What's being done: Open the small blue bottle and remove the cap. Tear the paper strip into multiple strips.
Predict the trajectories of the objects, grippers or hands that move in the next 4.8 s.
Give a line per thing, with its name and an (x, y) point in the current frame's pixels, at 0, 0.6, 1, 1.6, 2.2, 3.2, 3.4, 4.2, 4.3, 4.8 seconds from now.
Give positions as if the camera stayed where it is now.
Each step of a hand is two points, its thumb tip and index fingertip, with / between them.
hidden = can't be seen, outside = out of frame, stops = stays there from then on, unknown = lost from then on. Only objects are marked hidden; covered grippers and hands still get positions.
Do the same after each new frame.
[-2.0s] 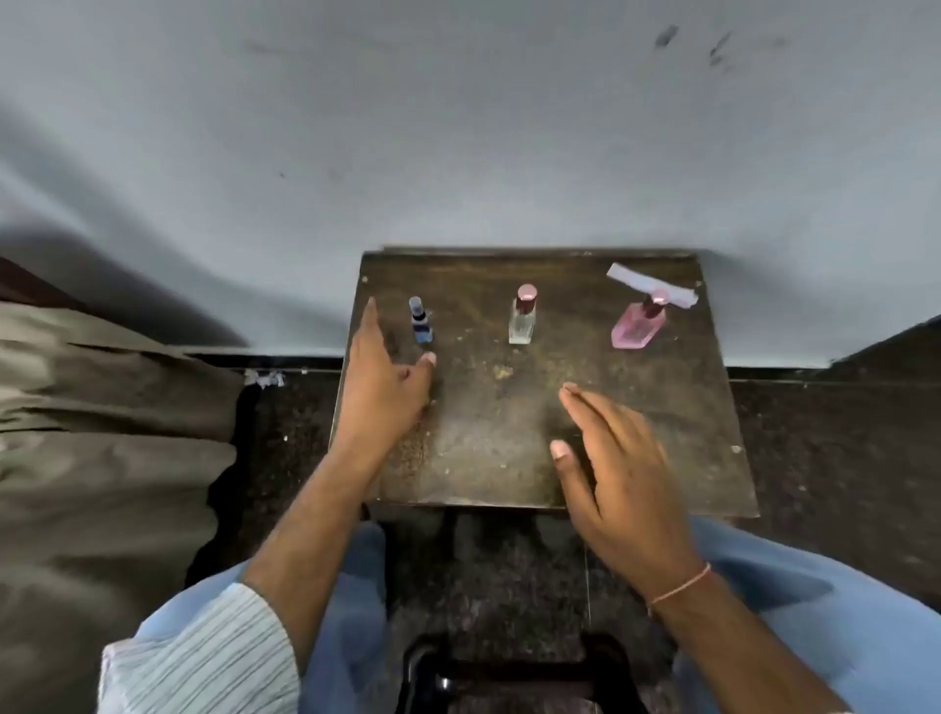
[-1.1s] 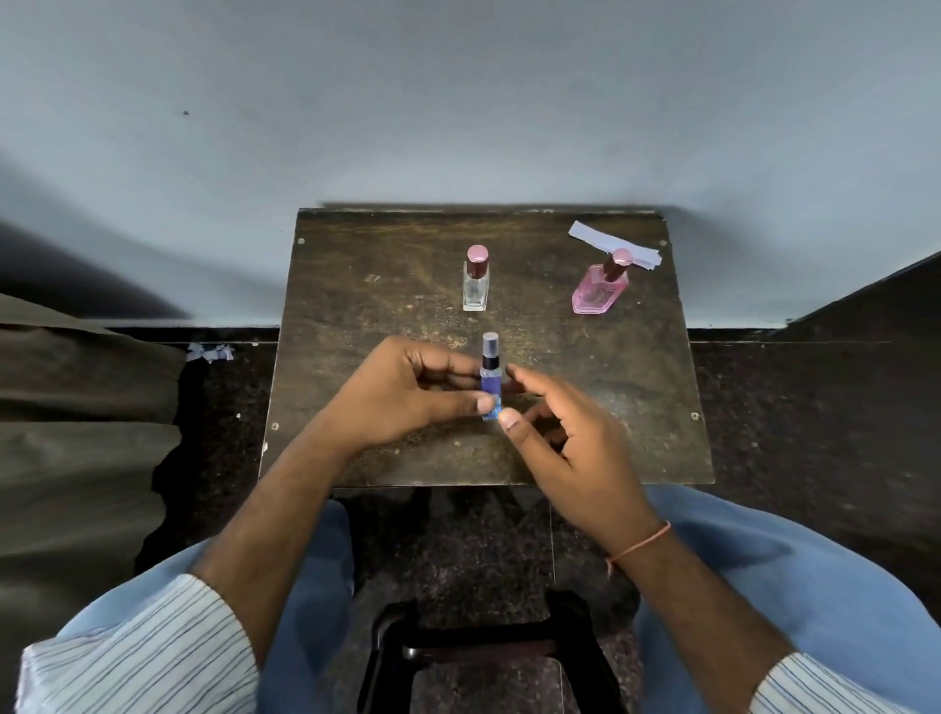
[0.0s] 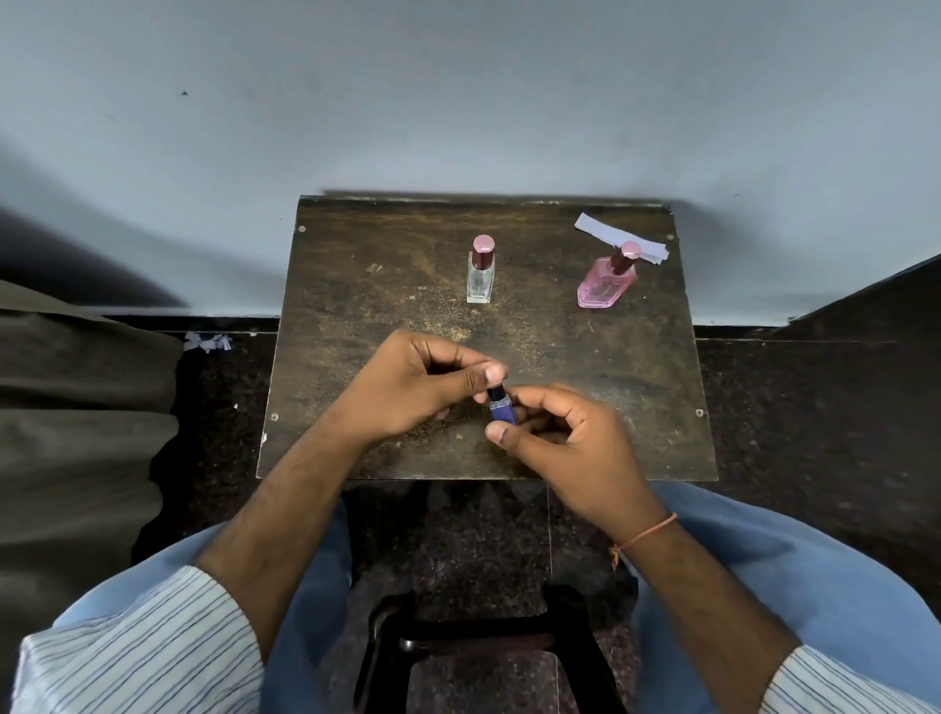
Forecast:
small blue spray bottle: (501, 408) (515, 406) (530, 390) (530, 385) (522, 382) stops
small clear bottle cap: (493, 378) (474, 374) (463, 372) (456, 389) stops
bunch of white paper strips: (620, 238) (620, 238) (620, 238) (620, 238) (620, 238) (650, 237) (676, 215) (487, 311) stops
left hand: (494, 370)/(502, 369) (467, 322)/(473, 332) (468, 379)/(468, 354) (470, 414)/(473, 365) (476, 345)/(444, 384) (476, 337)/(472, 371) (476, 335)/(474, 374) (478, 324)/(503, 317) (478, 324)/(501, 329) (479, 317)/(491, 336)
right hand: (495, 431)/(501, 394) (503, 428)/(509, 399) (520, 406)/(530, 378) (527, 412)/(531, 362) (695, 294)/(701, 272) (674, 269)/(682, 263) (691, 263)/(695, 259) (531, 368)/(531, 373) (535, 365)/(536, 369) (534, 372)/(544, 344)

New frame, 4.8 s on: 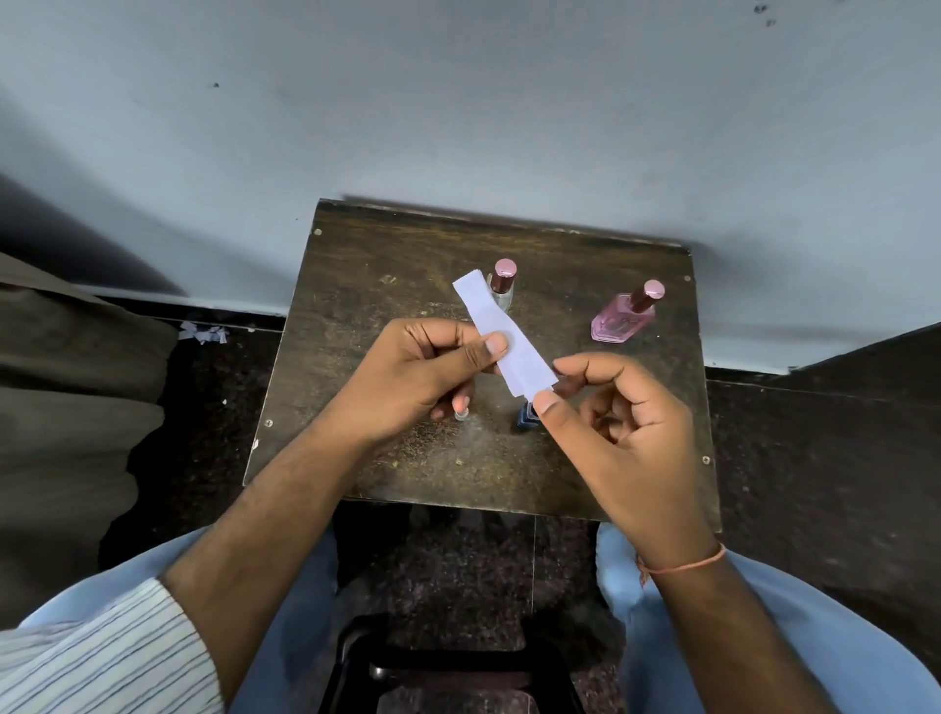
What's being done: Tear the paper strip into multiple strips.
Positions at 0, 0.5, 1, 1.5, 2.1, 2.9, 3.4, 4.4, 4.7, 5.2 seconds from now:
bunch of white paper strips: (504, 336) (504, 356) (528, 362) (523, 393) (465, 450) (522, 376) (490, 395) (533, 391) (525, 396) (518, 397)
left hand: (496, 342)/(505, 363) (493, 361)/(495, 381) (500, 422)/(530, 350) (496, 392)/(528, 342) (493, 378)/(511, 335) (501, 376)/(527, 354) (497, 358)/(504, 346) (486, 392)/(519, 398) (490, 406)/(523, 400) (491, 409)/(514, 404)
right hand: (546, 404)/(560, 377) (540, 403)/(544, 380) (550, 394)/(553, 375) (532, 406)/(556, 376) (525, 411)/(533, 384) (511, 417)/(518, 401) (516, 378)/(506, 384) (555, 379)/(552, 350) (547, 389)/(549, 350) (525, 395)/(544, 354)

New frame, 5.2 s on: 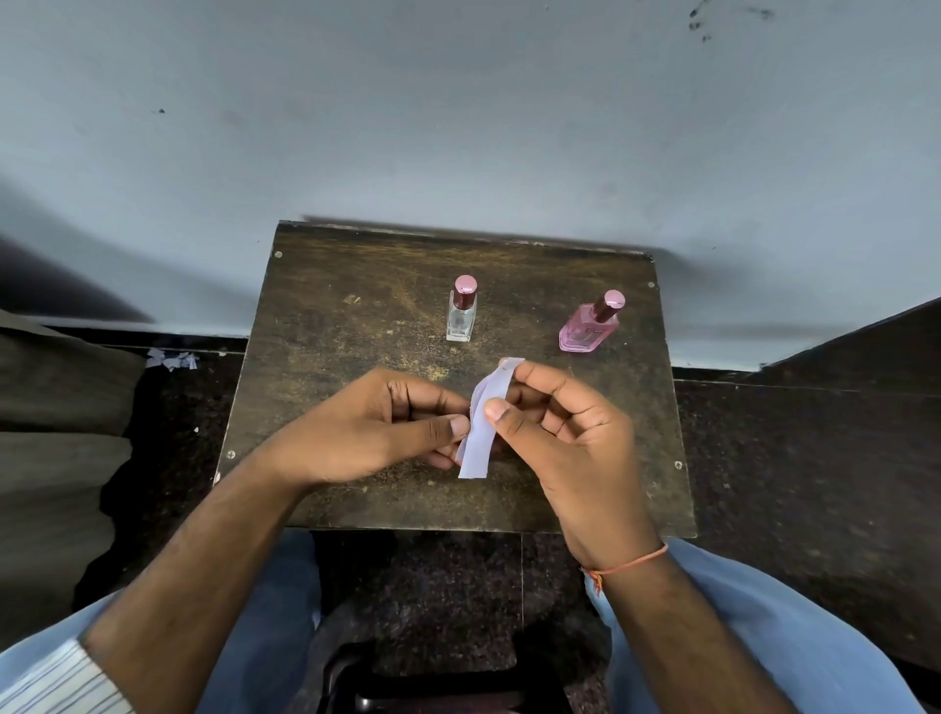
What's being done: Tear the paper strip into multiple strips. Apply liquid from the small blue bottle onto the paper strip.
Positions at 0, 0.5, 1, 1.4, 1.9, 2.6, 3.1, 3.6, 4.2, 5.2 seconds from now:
bunch of white paper strips: (484, 415) (476, 431) (481, 424) (482, 426) (473, 444) (471, 459) (467, 451) (458, 447) (320, 367) (335, 335)
single white paper strip: hidden hidden hidden hidden hidden hidden hidden (395, 363) (314, 308) (454, 393)
left hand: (458, 429)/(483, 422) (453, 407)/(473, 431) (460, 424)/(473, 431) (454, 411)/(467, 415) (460, 415)/(481, 378) (460, 405)/(481, 394) (453, 386)/(469, 379) (398, 334)/(412, 314) (308, 284)/(315, 258) (464, 378)/(467, 346)
right hand: (491, 413)/(507, 371) (494, 414)/(498, 387) (492, 415)/(497, 392) (496, 416)/(502, 385) (483, 433)/(483, 392) (470, 431)/(468, 416) (486, 431)/(508, 403) (464, 428)/(482, 410) (341, 301)/(340, 299) (571, 452)/(566, 421)

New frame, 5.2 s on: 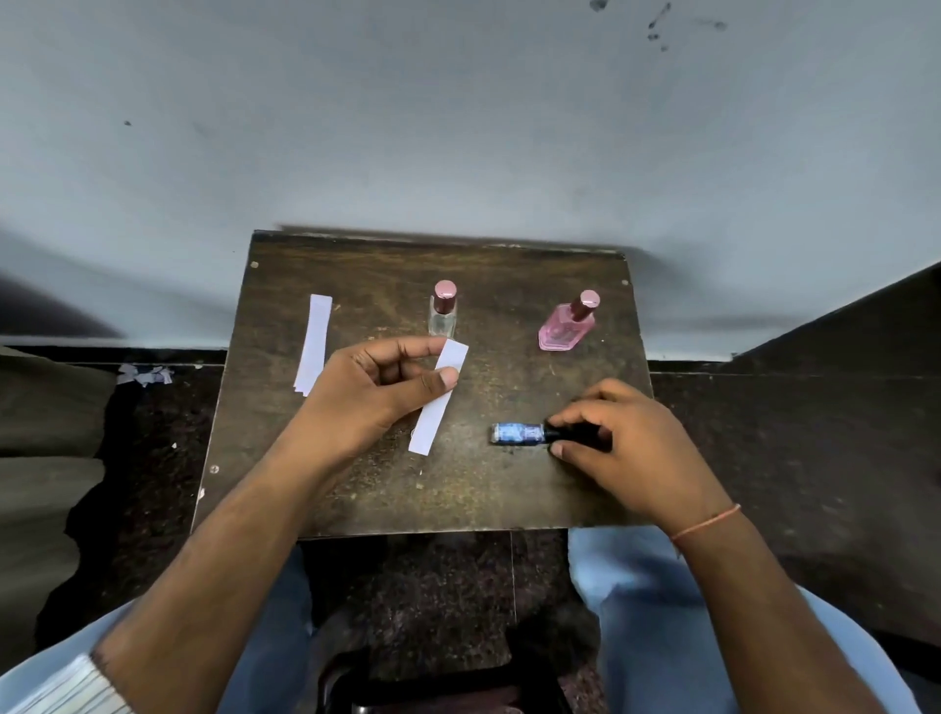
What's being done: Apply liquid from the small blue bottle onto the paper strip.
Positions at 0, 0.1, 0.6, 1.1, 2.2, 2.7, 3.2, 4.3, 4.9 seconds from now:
small blue spray bottle: (525, 434) (521, 433) (500, 437) (497, 434) hidden (550, 415) (558, 411) hidden (552, 399)
single white paper strip: (438, 397) (437, 400) (433, 404) (429, 398) (451, 408) (466, 432) (467, 432) (466, 431) (475, 430)
left hand: (447, 382)/(449, 350) (448, 383)/(450, 353) (447, 388)/(448, 357) (442, 382)/(441, 350) (464, 391)/(464, 357) (482, 416)/(486, 376) (478, 416)/(481, 377) (482, 416)/(489, 373) (486, 426)/(492, 374)
right hand: (555, 449)/(548, 419) (551, 448)/(546, 425) (533, 411)/(527, 404) (490, 444)/(492, 424) (521, 365)/(540, 438) (507, 381)/(532, 442) (515, 376)/(546, 440) (503, 372)/(519, 439) (501, 399)/(501, 406)

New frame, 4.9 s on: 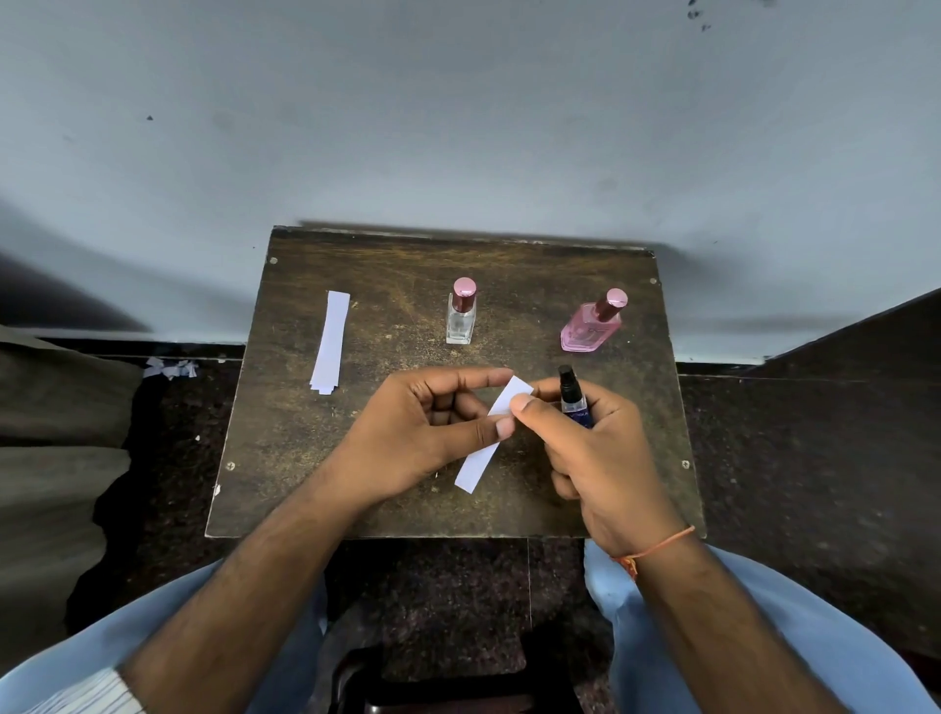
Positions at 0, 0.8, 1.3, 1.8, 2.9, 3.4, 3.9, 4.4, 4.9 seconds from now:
single white paper strip: (493, 434) (488, 422) (490, 427) (488, 428) (486, 428) (485, 433) (368, 395) (352, 385) (370, 377)
left hand: (504, 430)/(511, 376) (499, 418)/(506, 371) (500, 424)/(511, 374) (500, 426)/(511, 375) (502, 426)/(510, 373) (496, 429)/(506, 381) (385, 373)/(380, 341) (372, 379)/(355, 337) (382, 370)/(360, 314)
right hand: (521, 403)/(520, 410) (535, 367)/(559, 442) (524, 383)/(553, 450) (532, 385)/(554, 450) (523, 381)/(545, 451) (529, 387)/(550, 455) (492, 390)/(527, 454) (501, 387)/(531, 452) (508, 382)/(533, 448)

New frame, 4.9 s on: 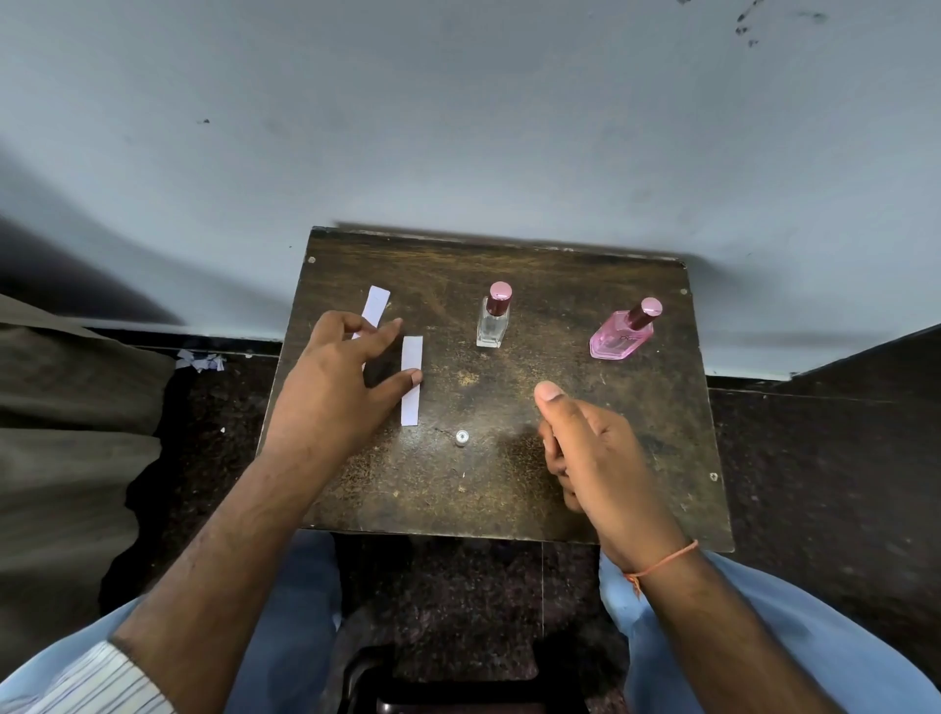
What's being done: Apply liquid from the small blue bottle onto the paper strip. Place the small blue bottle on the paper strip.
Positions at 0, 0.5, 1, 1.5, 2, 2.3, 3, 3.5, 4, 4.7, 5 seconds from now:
small blue spray bottle: hidden (543, 420) (519, 415) (518, 414) (512, 422) (487, 410) (407, 327) (408, 331) stops
small clear bottle cap: (462, 437) (462, 437) (470, 364) (476, 383) (481, 395) (459, 393) (407, 309) stops
bunch of white paper strips: (370, 315) (370, 315) (370, 315) (370, 315) (370, 315) (370, 315) (370, 315) (370, 315) (352, 332) (376, 266) (551, 373)
left hand: (414, 370)/(395, 314) (471, 450)/(474, 409) (465, 379)/(467, 360) (474, 396)/(474, 378) (476, 409)/(481, 395) (404, 320)/(415, 306) (416, 395)/(374, 301) (413, 398)/(370, 303) (373, 351)/(328, 329) (403, 303)/(392, 316) (538, 441)/(517, 440)
right hand: (545, 385)/(564, 453) (539, 422)/(520, 429) (520, 425)/(506, 403) (520, 427)/(510, 395) (511, 440)/(507, 404) (487, 429)/(489, 392) (415, 341)/(411, 318) (420, 344)/(415, 320) (431, 375)/(437, 322) (496, 411)/(493, 378) (579, 373)/(547, 340)

